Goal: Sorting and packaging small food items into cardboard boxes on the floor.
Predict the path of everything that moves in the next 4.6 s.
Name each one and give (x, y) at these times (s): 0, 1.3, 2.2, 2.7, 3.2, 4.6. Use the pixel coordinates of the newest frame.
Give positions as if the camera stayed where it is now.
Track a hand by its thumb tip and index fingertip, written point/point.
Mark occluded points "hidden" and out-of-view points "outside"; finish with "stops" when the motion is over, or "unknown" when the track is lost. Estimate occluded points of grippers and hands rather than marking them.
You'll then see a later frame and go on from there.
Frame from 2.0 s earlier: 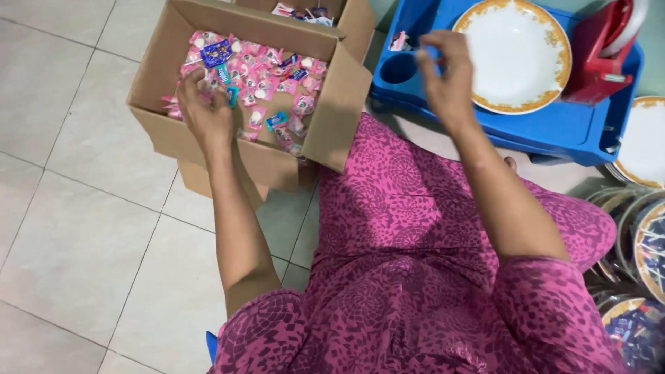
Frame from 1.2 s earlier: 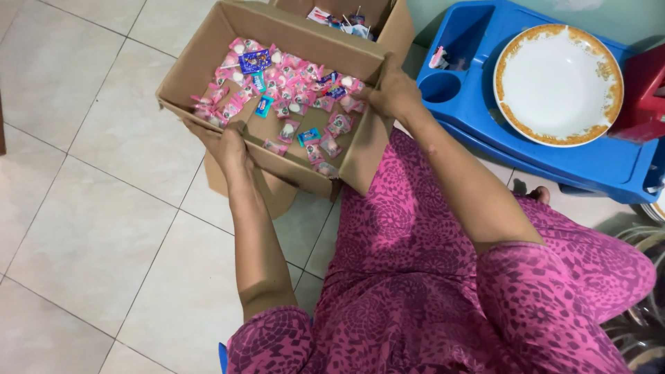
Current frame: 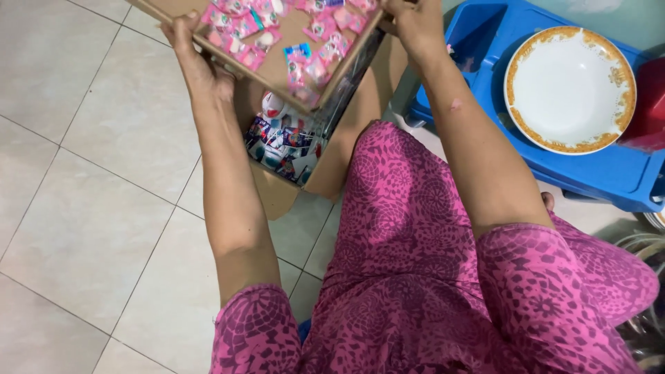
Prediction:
small cardboard box: (281, 33) (322, 18) (335, 25) (344, 28) (344, 30) (333, 34)
clear plastic bag: hidden hidden (140, 30) (188, 52) (214, 67) (285, 117)
flat stack of clear plastic sheets: hidden hidden (179, 52) (207, 76) hidden (211, 101)
pile of pink wrapped candies: (286, 29) (352, 14) (376, 19) (386, 15) (386, 18) (370, 24)
left hand: (198, 19)/(186, 20) (305, 115)/(306, 115) (145, 81)/(144, 53) (182, 83)/(172, 76) (184, 87)/(189, 81) (252, 131)/(239, 88)
right hand: (386, 0)/outside outside outside (454, 4)/outside (457, 8)/outside (434, 7)/outside

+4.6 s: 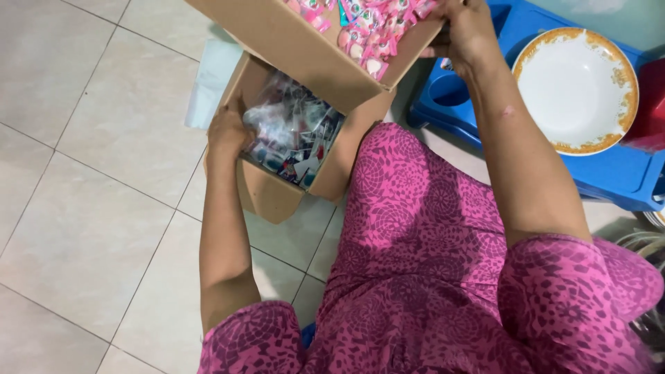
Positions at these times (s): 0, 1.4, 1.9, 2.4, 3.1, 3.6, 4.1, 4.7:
small cardboard box: (332, 36) (241, 44) (206, 43) (263, 34) (490, 216) (503, 257) (496, 239) (495, 239)
clear plastic bag: (283, 119) (300, 122) (300, 122) (300, 122) (300, 122) (300, 122) (300, 122) (273, 103)
pile of pink wrapped candies: (369, 26) (334, 67) stops
left hand: (250, 133)/(237, 90) (284, 55)/(277, 41) (269, 39)/(265, 28) (281, 72)/(290, 73) (288, 134)/(298, 114) (404, 213)/(420, 165) (349, 140)/(340, 153) (277, 147)/(276, 134)
right hand: (434, 10)/(439, 2) outside unknown

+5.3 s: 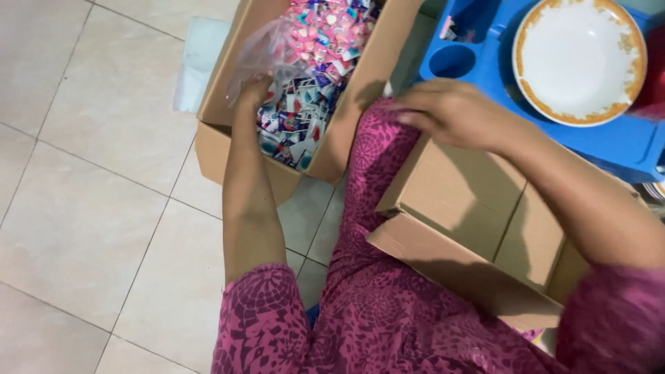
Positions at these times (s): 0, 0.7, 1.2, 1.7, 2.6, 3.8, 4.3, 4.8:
clear plastic bag: (262, 60) (267, 62) (283, 57) (295, 66) (327, 33) stops
bunch of wrapped lollipops: hidden hidden hidden (298, 145) (304, 133) (324, 59) (540, 159) (536, 221)
left hand: (269, 72)/(267, 76) (281, 90)/(277, 81) (258, 122)/(249, 106) (286, 121)/(248, 99) (286, 96)/(277, 93) (355, 8)/outside unknown
right hand: (404, 125)/(394, 112) (325, 90)/(307, 79) (304, 118)/(299, 120) (301, 123)/(305, 108) (288, 123)/(291, 101) (313, 41)/(310, 31) (589, 145)/(609, 130) (551, 246)/(572, 202)

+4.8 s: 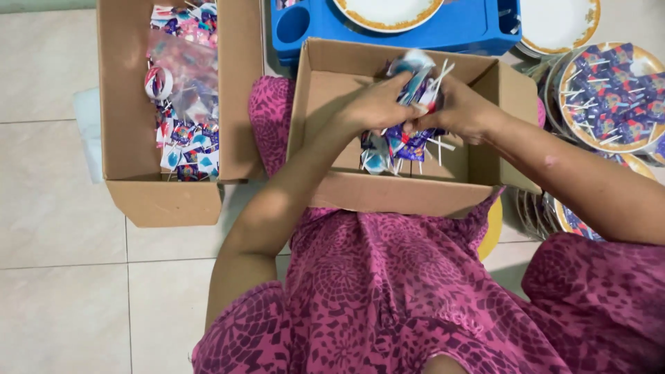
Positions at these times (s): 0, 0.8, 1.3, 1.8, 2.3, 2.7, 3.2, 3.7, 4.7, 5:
bunch of wrapped lollipops: (405, 116) (430, 114) stops
bunch of wrapped lollipops: hidden hidden hidden (188, 129) (188, 129) (207, 123) (209, 114) (218, 114) (207, 109) (182, 95)
left hand: (423, 110)/(417, 80) (216, 57)/(216, 38) (167, 144)/(167, 147) (188, 143)/(155, 129) (203, 157)/(161, 142) (205, 137)/(161, 132) (192, 117)/(154, 111) (191, 108)/(164, 102) (165, 89)/(163, 86) (146, 83)/(138, 63)
right hand: (406, 128)/(408, 83) (328, 52)/(308, 30) (197, 100)/(182, 100) (228, 125)/(219, 118) (186, 102)/(203, 95) (219, 95)/(211, 82) (193, 89)/(197, 77) (194, 86)/(215, 78) (157, 98)/(184, 101) (146, 76)/(155, 84)

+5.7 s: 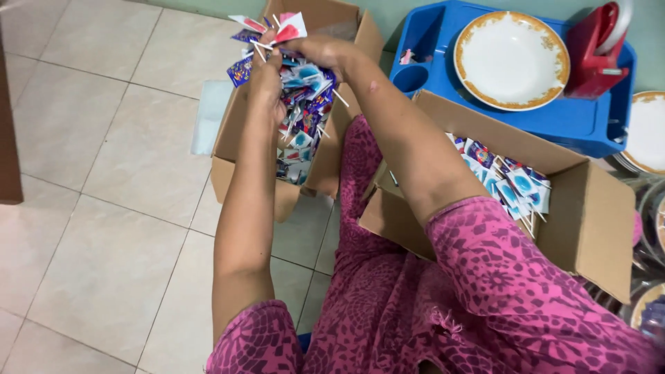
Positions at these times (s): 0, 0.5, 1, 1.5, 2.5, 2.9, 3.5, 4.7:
bunch of wrapped lollipops: (293, 73) (302, 75) (475, 135) (463, 174) stops
left hand: (275, 51)/(274, 29) (284, 40)/(281, 16) (485, 112)/(499, 85) (438, 154)/(451, 142) (318, 109)/(318, 96) (302, 120)/(301, 109) (273, 127)/(275, 121) (282, 157)/(280, 154)
right hand: (276, 49)/(280, 67) (287, 41)/(285, 62) (495, 112)/(481, 111) (530, 166)/(516, 160) (532, 173)/(538, 172) (523, 167)/(524, 159) (513, 171)/(511, 162) (324, 83)/(329, 77)

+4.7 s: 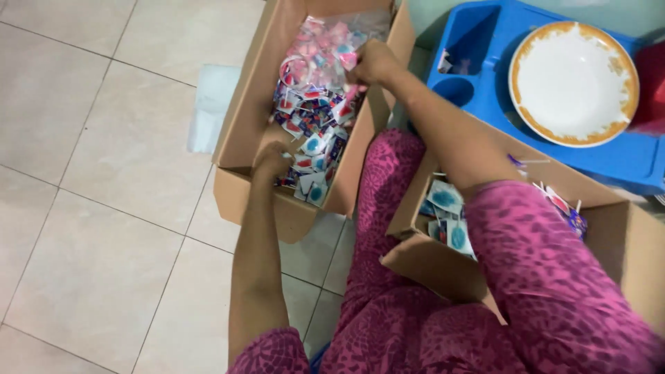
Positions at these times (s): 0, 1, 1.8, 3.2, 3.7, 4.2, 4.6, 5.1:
bunch of wrapped lollipops: (317, 140) (317, 129) (316, 128) (316, 89) (560, 154) (533, 232) (546, 244) (546, 244)
left hand: (290, 159)/(287, 155) (314, 190)/(295, 162) (294, 117)/(295, 125) (280, 44)/(305, 43) (512, 54)/(507, 68) (478, 175)/(488, 164) (459, 173)/(475, 156) (462, 196)/(477, 167)
right hand: (346, 83)/(352, 77) (335, 96)/(335, 77) (292, 98)/(317, 106) (291, 52)/(293, 35) (539, 81)/(528, 95) (535, 206)/(523, 184) (512, 237)/(508, 225) (525, 233)/(524, 223)

